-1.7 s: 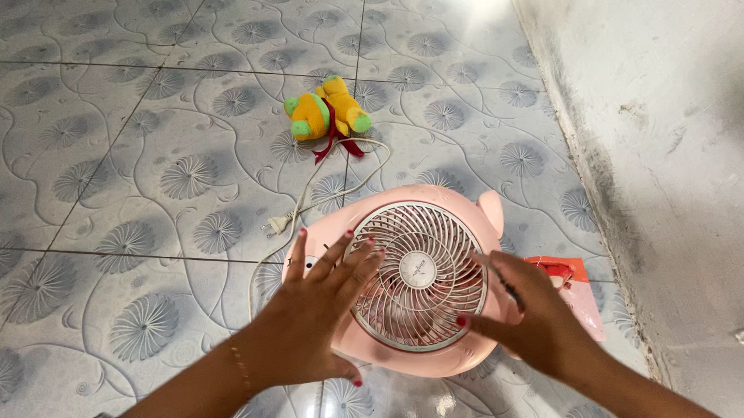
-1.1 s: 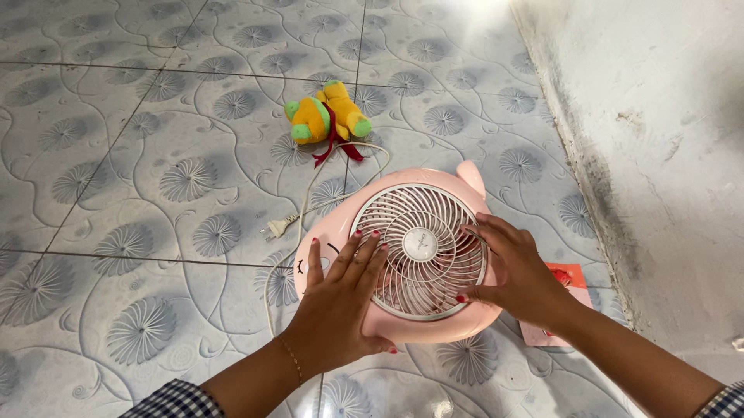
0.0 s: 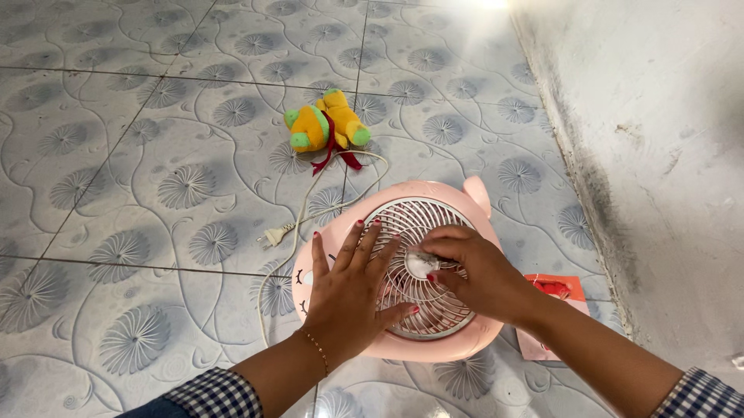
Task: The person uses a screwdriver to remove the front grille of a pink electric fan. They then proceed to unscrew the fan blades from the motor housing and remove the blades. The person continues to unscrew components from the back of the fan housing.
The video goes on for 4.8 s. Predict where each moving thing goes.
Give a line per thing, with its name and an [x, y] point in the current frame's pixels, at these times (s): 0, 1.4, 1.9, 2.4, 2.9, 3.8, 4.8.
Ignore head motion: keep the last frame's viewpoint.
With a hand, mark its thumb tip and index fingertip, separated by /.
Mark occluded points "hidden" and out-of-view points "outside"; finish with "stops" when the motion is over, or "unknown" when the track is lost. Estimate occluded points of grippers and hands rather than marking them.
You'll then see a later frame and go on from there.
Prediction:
small round white grille cap: [420, 264] [423, 261] [423, 262] [422, 259] [423, 259] [443, 250] [486, 382]
black-handled screwdriver: [439, 262] [436, 255] [436, 256] [439, 268] [438, 260] [468, 242] [494, 354]
right hand: [431, 280]/[413, 249] [425, 284]/[411, 245] [428, 286]/[408, 248] [422, 286]/[420, 244] [418, 284]/[418, 239] [454, 251]/[448, 239] [489, 368]/[478, 359]

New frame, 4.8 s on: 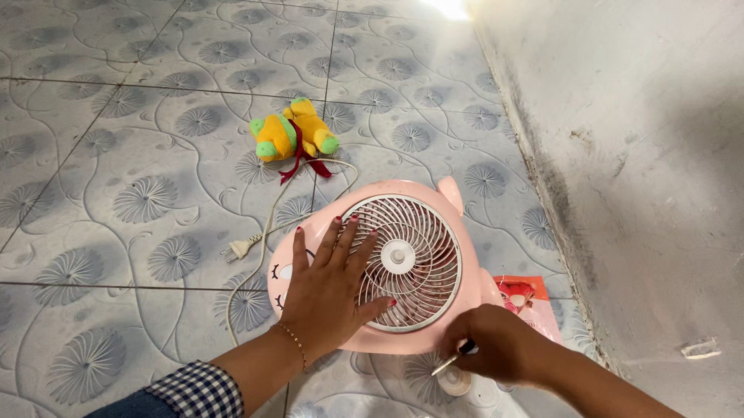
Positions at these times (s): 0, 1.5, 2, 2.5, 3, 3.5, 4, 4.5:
round white fan grille: [398, 261] [402, 257] [414, 252] [470, 278] [537, 347] [510, 360] stops
small round white grille cap: [455, 379] [451, 345] [451, 345] hidden hidden hidden hidden hidden
black-handled screwdriver: [463, 351] [480, 272] [506, 265] [560, 263] [616, 335] [586, 353] [538, 280] [488, 261]
left hand: [392, 301]/[372, 232] [383, 279]/[367, 220] [382, 244]/[364, 208] [441, 261]/[421, 228] [509, 349]/[499, 301] [498, 359]/[478, 322] [461, 330]/[477, 308] [350, 282]/[341, 217]
right hand: [458, 365]/[447, 357] [455, 272]/[462, 277] [482, 268]/[486, 272] [526, 271]/[551, 283] [588, 338]/[607, 346] [570, 368]/[573, 368] [512, 287]/[536, 299] [485, 270]/[472, 247]

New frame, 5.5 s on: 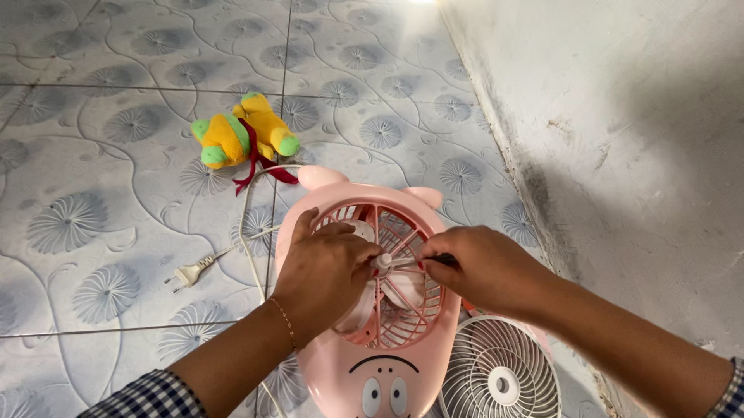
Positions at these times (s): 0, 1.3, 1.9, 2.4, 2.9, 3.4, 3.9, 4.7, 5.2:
black-handled screwdriver: [437, 259] [398, 254] [405, 257] [400, 263] [395, 270] [412, 253] [401, 263] stops
left hand: [366, 272]/[374, 267] [370, 270]/[374, 259] [370, 272]/[376, 261] [372, 273]/[376, 266] [381, 290]/[381, 274] [382, 277]/[381, 274] stops
right hand: [418, 272]/[424, 277] [406, 262]/[425, 267] [404, 254]/[425, 261] [425, 275]/[407, 267] [390, 247]/[397, 233] [405, 236]/[431, 256] [396, 256]/[433, 266] [417, 261]/[439, 254] [416, 265]/[413, 253]

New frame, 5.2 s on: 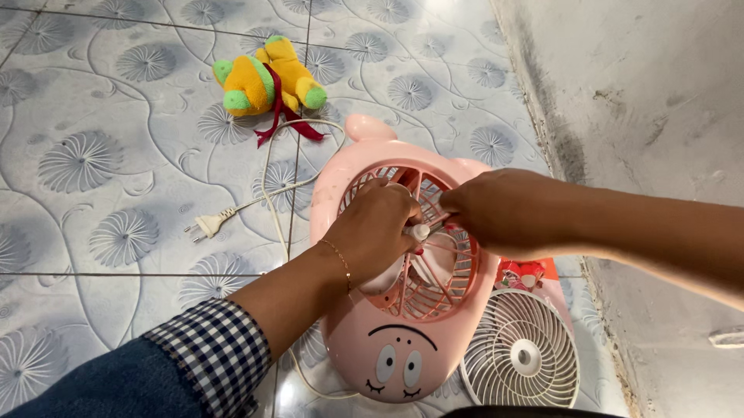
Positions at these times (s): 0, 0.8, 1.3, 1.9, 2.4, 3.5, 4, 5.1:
black-handled screwdriver: [442, 222] [445, 223] [447, 224] [444, 227] [442, 230] [428, 233] hidden hidden
left hand: [420, 245]/[417, 225] [421, 246]/[415, 227] [419, 244]/[416, 225] [425, 233]/[420, 234] [427, 251]/[422, 230] [413, 251]/[422, 232] [416, 245]/[420, 226] [431, 232]/[424, 225]
right hand: [459, 229]/[453, 217] [467, 227]/[439, 218] [474, 237]/[466, 227] [460, 247]/[423, 223] [432, 224]/[464, 238] [480, 258]/[442, 226] [461, 234]/[425, 223] [430, 240]/[436, 214]

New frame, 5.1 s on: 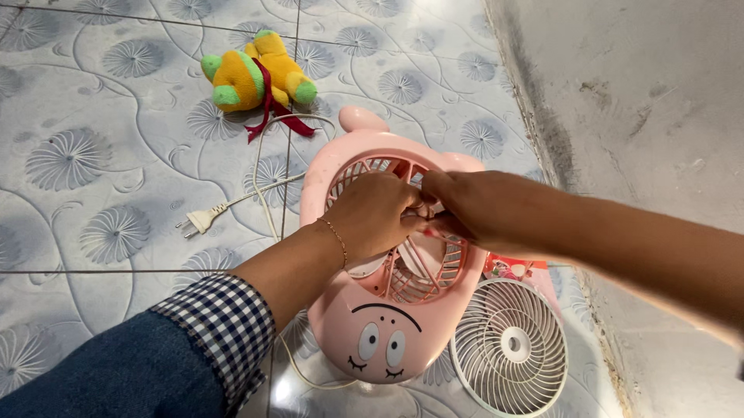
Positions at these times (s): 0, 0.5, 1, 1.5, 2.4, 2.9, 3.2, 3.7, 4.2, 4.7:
left hand: [426, 223]/[420, 217] [416, 231]/[413, 232] [410, 241]/[417, 227] [413, 238]/[419, 220] [414, 236]/[421, 226] [411, 234]/[421, 222] [411, 239]/[419, 222] [421, 239]/[430, 223] [437, 228]/[427, 217] [428, 235]/[423, 222]
right hand: [426, 230]/[431, 205] [473, 224]/[447, 201] [474, 229]/[488, 243] [464, 246]/[436, 209] [472, 218]/[425, 219] [456, 223]/[466, 221] [478, 239]/[458, 214] [450, 232]/[443, 205] [442, 199]/[481, 235] [479, 225]/[464, 208]

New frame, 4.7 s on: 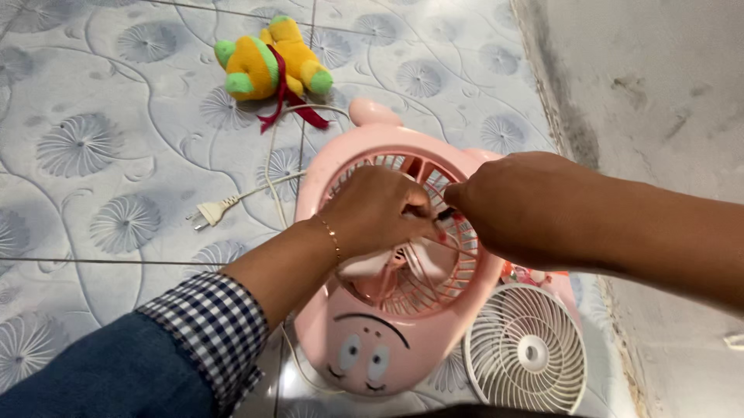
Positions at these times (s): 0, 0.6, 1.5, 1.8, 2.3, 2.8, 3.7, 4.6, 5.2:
left hand: [435, 238]/[429, 224] [414, 237]/[435, 221] [432, 231]/[431, 223] [430, 231]/[432, 225] [429, 230]/[429, 222] [430, 227]/[444, 217] [433, 232]/[427, 224] [409, 238]/[439, 219] [414, 235]/[425, 209]
right hand: [488, 229]/[473, 209] [460, 221]/[485, 231] [445, 203]/[490, 229] [460, 215]/[472, 220] [467, 223]/[477, 207] [490, 224]/[438, 203] [458, 216]/[487, 215] [455, 219]/[452, 229] [428, 240]/[435, 236]

